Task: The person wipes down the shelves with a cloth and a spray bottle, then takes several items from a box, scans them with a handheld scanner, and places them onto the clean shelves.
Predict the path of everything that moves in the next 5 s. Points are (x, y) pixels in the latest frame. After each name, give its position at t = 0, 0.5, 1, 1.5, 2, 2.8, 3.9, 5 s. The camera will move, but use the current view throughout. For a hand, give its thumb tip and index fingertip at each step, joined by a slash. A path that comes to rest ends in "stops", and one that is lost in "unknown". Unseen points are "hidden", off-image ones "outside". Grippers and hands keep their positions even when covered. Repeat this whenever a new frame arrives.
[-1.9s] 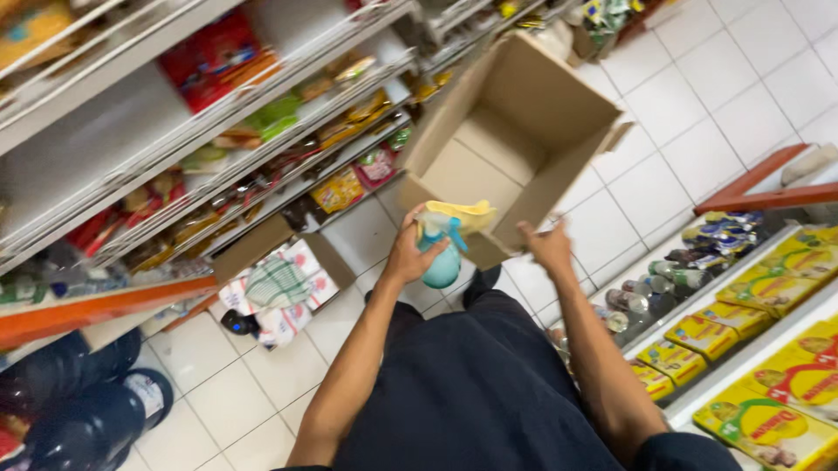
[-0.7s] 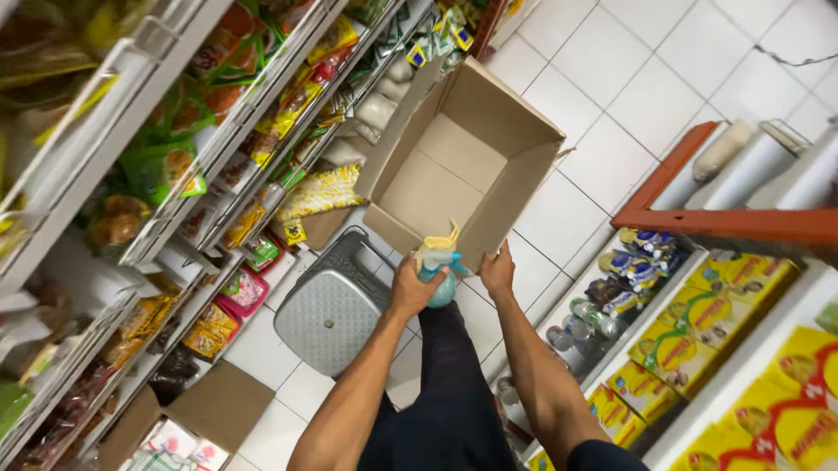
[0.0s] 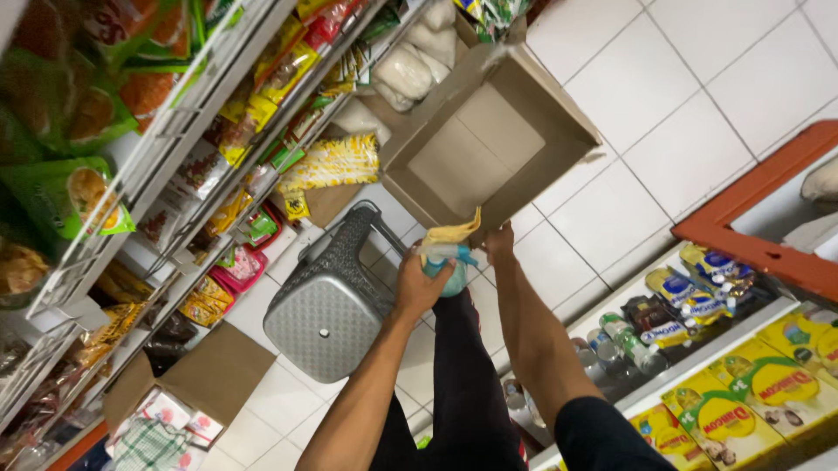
empty open cardboard box: (487, 147) (533, 170) stops
teal spray bottle: (449, 272) (459, 288) (474, 382) outside outside outside outside outside
yellow cloth: (453, 232) (461, 232) (502, 332) (563, 470) outside outside outside outside
left hand: (453, 262)/(442, 245) (450, 267)/(440, 243) (482, 349)/(465, 300) (504, 455)/(528, 404) outside/(573, 454) outside outside outside
right hand: (488, 215)/(494, 209) (496, 237)/(491, 227) (502, 354)/(505, 338) outside outside outside outside outside

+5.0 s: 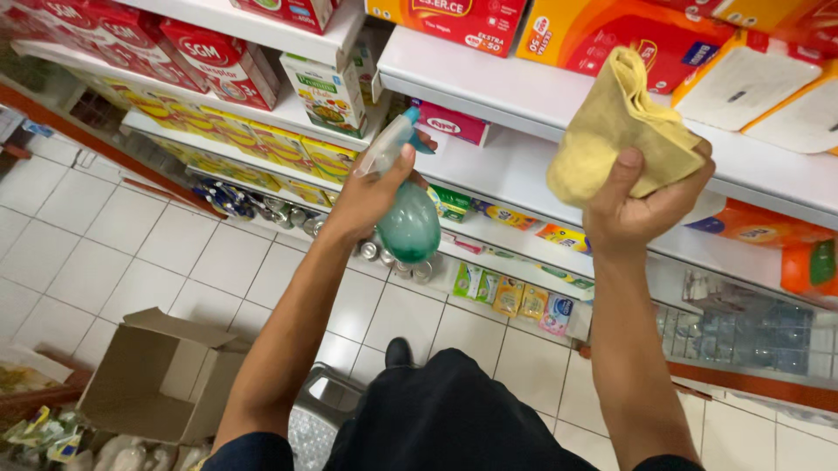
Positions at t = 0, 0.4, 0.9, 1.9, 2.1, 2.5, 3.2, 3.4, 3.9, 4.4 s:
teal spray bottle: (406, 212) (387, 182) (378, 173) (366, 183) (363, 180) (358, 181) (362, 178) (368, 172) (466, 175) (527, 196)
yellow cloth: (622, 131) (530, 101) (537, 96) (409, 55) (439, 72) (433, 74) (518, 101) (475, 84) (565, 105) (712, 153)
left hand: (414, 150)/(424, 143) (415, 74)/(418, 110) (416, 57)/(420, 102) (376, 112)/(387, 98) (373, 116)/(382, 95) (374, 115)/(385, 118) (374, 116)/(384, 103) (382, 116)/(385, 112) (486, 145)/(488, 125) (556, 158)/(558, 145)
right hand: (617, 151)/(654, 134) (534, 118)/(541, 77) (548, 114)/(554, 74) (401, 85)/(396, 36) (451, 104)/(428, 64) (424, 110)/(415, 55) (490, 122)/(497, 72) (444, 113)/(446, 56) (538, 134)/(534, 81) (668, 168)/(691, 120)

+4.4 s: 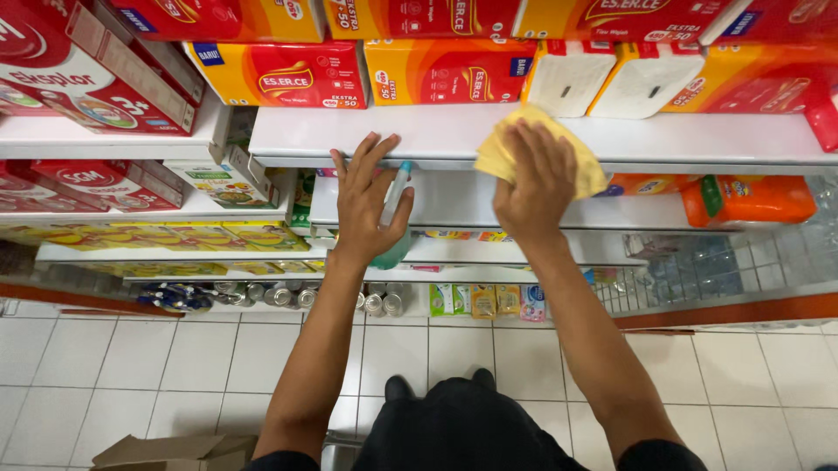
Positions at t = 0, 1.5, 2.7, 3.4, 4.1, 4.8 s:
teal spray bottle: (392, 233) (586, 234) (502, 240) (285, 250) (363, 253) (602, 251)
yellow cloth: (537, 152) (829, 157) (588, 164) (338, 147) (394, 145) (693, 151)
left hand: (407, 191)/(404, 179) (601, 200)/(602, 187) (517, 216)/(515, 202) (279, 214)/(274, 195) (378, 218)/(374, 204) (641, 226)/(639, 202)
right hand: (510, 172)/(508, 128) (782, 170)/(805, 135) (558, 187)/(557, 149) (301, 176)/(289, 129) (365, 176)/(360, 148) (642, 173)/(661, 143)

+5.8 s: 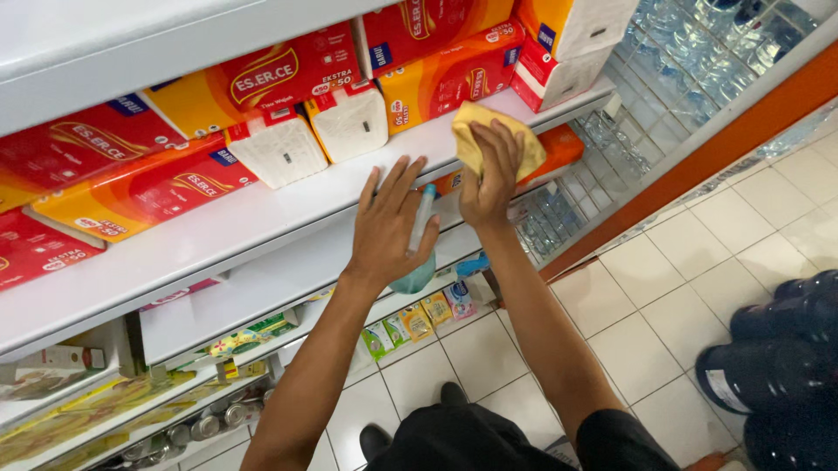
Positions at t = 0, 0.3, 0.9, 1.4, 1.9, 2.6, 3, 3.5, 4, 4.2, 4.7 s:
teal spray bottle: (415, 259) (332, 308) (46, 470) outside outside outside (92, 432) (139, 404) (249, 341) (278, 333) (337, 301)
yellow cloth: (496, 141) (364, 203) (39, 328) (80, 319) outside (6, 352) (105, 309) (223, 266) (337, 215) (397, 191) (401, 184)
left hand: (434, 221)/(424, 191) (333, 271)/(322, 256) outside outside outside outside (82, 394)/(71, 383) (135, 359)/(121, 351) (245, 310)/(238, 298) (278, 295)/(272, 286) (338, 265)/(332, 255)
right hand: (466, 164)/(467, 132) (342, 237)/(326, 203) (42, 369)/outside (73, 347)/(13, 337) outside outside (97, 335)/(51, 329) (203, 289)/(174, 274) (317, 237)/(301, 224) (379, 210)/(373, 187) (384, 212)/(376, 185)

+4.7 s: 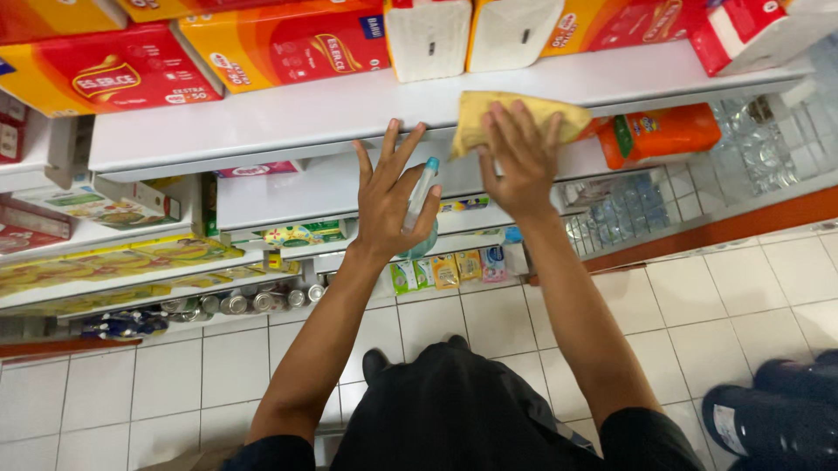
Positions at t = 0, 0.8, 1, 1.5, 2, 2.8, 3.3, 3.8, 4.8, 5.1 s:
teal spray bottle: (420, 225) (575, 213) (604, 208) (627, 207) (617, 208) (457, 241) (319, 269) (252, 274) outside outside
yellow cloth: (517, 122) (674, 107) (666, 111) (716, 107) (665, 134) (471, 142) (394, 155) (371, 156) outside outside
left hand: (431, 189)/(427, 177) (602, 176)/(597, 165) (636, 169)/(634, 151) (654, 169)/(647, 154) (645, 174)/(640, 157) (467, 211)/(459, 201) (327, 235)/(319, 224) (259, 238)/(257, 220) outside outside
right hand: (486, 148)/(492, 116) (663, 122)/(708, 89) (646, 131)/(692, 102) (745, 121)/(762, 102) (706, 128)/(746, 113) (474, 159)/(489, 141) (354, 178)/(347, 162) (318, 186)/(306, 181) outside (61, 40)/outside

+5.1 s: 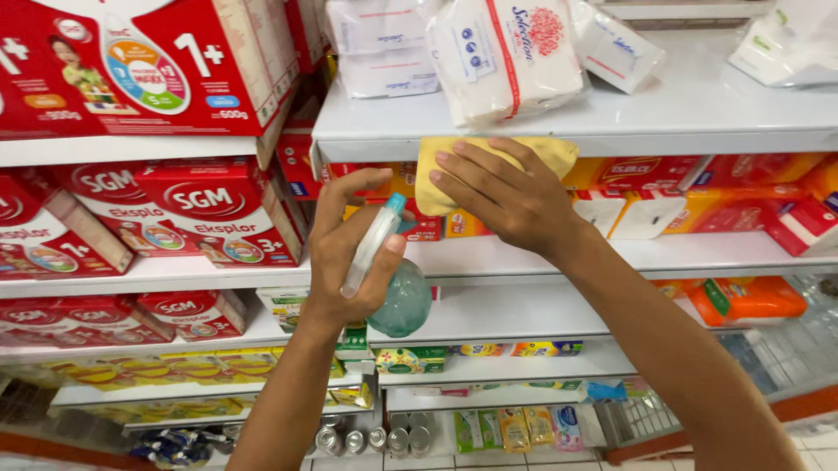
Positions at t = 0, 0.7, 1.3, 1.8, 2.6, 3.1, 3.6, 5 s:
teal spray bottle: (395, 285) (708, 214) (766, 141) (779, 73) (523, 219) (459, 220) (452, 186) (481, 184)
yellow cloth: (495, 167) (726, 114) (740, 150) stops
white Selection cotton pack with red stripe: (507, 58) (507, 58) (507, 58) (507, 58) (507, 58) outside (548, 14) (527, 8)
left hand: (399, 238)/(402, 219) (686, 151)/(671, 138) (662, 128)/(652, 79) (674, 145)/(679, 90) (489, 180)/(427, 127) (449, 143)/(457, 123) (474, 82)/(485, 54) (513, 67)/(522, 73)
right hand: (463, 191)/(436, 171) (792, 113)/(825, 92) (738, 205)/outside (788, 127)/outside (582, 146)/(608, 91) (617, 52)/(652, 23) (535, 84)/(568, 11) (604, 91)/(617, 54)

